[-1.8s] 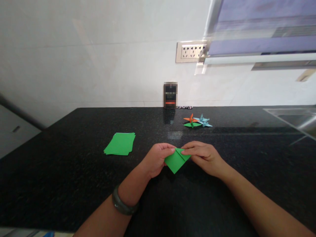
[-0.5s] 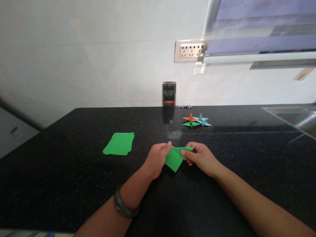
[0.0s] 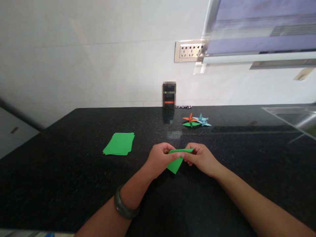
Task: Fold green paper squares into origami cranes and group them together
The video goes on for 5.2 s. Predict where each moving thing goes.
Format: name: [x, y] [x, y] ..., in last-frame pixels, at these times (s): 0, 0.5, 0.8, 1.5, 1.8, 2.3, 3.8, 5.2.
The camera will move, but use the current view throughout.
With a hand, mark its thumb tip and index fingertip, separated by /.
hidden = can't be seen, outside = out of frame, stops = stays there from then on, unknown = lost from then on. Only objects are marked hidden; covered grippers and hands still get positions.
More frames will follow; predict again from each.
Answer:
folded green origami paper: [176, 160] [176, 161] [176, 160] [177, 161] [177, 161] [176, 163] [183, 157] [180, 154]
left hand: [183, 154]/[176, 154] [180, 152]/[177, 155] [179, 152]/[178, 157] [178, 150]/[177, 159] stops
right hand: [179, 154]/[187, 157] [178, 156]/[184, 158] [178, 156]/[187, 159] [179, 153]/[184, 159] [179, 153]/[184, 159] [178, 154]/[184, 160] [188, 150]/[182, 153] [184, 146]/[182, 146]

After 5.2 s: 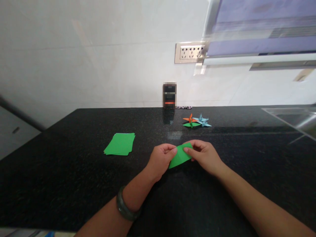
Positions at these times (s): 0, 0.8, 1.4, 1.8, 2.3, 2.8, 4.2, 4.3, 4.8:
folded green origami paper: [180, 155] [177, 158] [176, 159] [175, 159] [176, 159] [176, 159] [173, 152] [174, 153] [184, 153]
left hand: [179, 150]/[179, 151] [177, 150]/[177, 150] [179, 149]/[176, 150] [178, 150]/[176, 151] [178, 150]/[176, 151] [175, 148]/[174, 154] [173, 144]/[172, 148] [174, 145]/[174, 149] [182, 149]/[178, 155]
right hand: [184, 148]/[182, 147] [185, 158]/[176, 155] [183, 163]/[175, 156] [177, 156]/[182, 159] [177, 157]/[184, 159] [177, 158]/[183, 161] [185, 148]/[184, 142] [183, 153]/[180, 141] [189, 147]/[183, 141]

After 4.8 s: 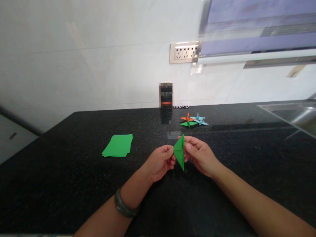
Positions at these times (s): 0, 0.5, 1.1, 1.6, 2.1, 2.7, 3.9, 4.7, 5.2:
folded green origami paper: [180, 152] [179, 152] [178, 150] [186, 154] [184, 157] [180, 146] [180, 149] [177, 154] [175, 149]
left hand: [177, 149]/[174, 155] [176, 148]/[175, 155] [174, 146]/[173, 151] [178, 147]/[184, 158] [179, 150]/[185, 159] [176, 147]/[175, 150] [183, 152]/[181, 160] [177, 147]/[178, 150] [174, 145]/[174, 146]
right hand: [184, 146]/[178, 140] [181, 150]/[177, 143] [180, 151]/[177, 139] [184, 153]/[180, 152] [185, 156]/[180, 155] [179, 147]/[181, 146] [180, 146]/[183, 152] [179, 153]/[183, 158] [179, 147]/[182, 144]

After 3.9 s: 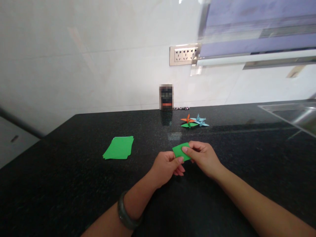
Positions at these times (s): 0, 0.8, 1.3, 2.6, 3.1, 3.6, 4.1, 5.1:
folded green origami paper: [181, 152] [178, 157] [177, 152] [175, 155] [174, 157] [175, 158] [175, 158] [174, 149]
left hand: [185, 155]/[182, 163] [179, 150]/[179, 153] [176, 149]/[176, 149] [174, 149]/[177, 151] [174, 149]/[176, 153] [176, 149]/[176, 151] [175, 148]/[174, 153] [173, 147]/[177, 151]
right hand: [181, 149]/[185, 155] [181, 156]/[185, 161] [180, 150]/[184, 147] [180, 156]/[173, 155] [179, 159]/[171, 158] [175, 157]/[178, 148] [177, 155]/[178, 145] [184, 151]/[181, 147]

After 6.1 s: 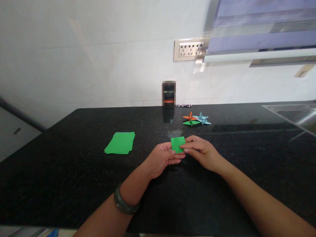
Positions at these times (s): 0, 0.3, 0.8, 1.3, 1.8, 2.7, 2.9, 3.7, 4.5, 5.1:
folded green origami paper: [178, 145] [179, 146] [178, 146] [179, 148] [184, 150] [177, 150] [177, 149] [180, 141] [180, 147] [178, 150]
left hand: [181, 152]/[184, 147] [183, 152]/[186, 149] [184, 152]/[184, 153] [185, 153]/[185, 156] [185, 153]/[182, 158] [174, 142]/[179, 148] [176, 144]/[179, 144] [178, 145]/[180, 139] [178, 149]/[177, 138] [173, 139]/[176, 149]
right hand: [185, 150]/[180, 150] [184, 146]/[184, 149] [183, 148]/[184, 151] [181, 149]/[183, 138] [181, 146]/[187, 152] [184, 153]/[178, 152] [180, 156]/[177, 151] [185, 145]/[183, 148] [179, 153]/[180, 148] [174, 155]/[180, 157]

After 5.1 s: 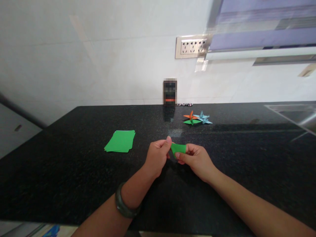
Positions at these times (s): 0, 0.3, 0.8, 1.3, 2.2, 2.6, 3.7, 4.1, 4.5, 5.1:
folded green origami paper: [178, 149] [178, 147] [177, 151] [177, 153] [176, 155] [175, 154] [175, 154] [176, 153] [176, 157] [177, 152]
left hand: [173, 138]/[177, 148] [177, 142]/[180, 147] [178, 143]/[179, 143] [175, 142]/[178, 145] [177, 144]/[178, 146] [179, 145]/[178, 148] [179, 144]/[173, 156] [183, 148]/[179, 153] [181, 147]/[178, 156] [174, 141]/[174, 147]
right hand: [175, 154]/[181, 156] [177, 150]/[181, 150] [184, 149]/[179, 148] [183, 154]/[178, 154] [176, 152]/[183, 157] [177, 152]/[182, 160] [174, 154]/[180, 161] [173, 157]/[179, 162] [174, 161]/[181, 165] [176, 153]/[180, 158]

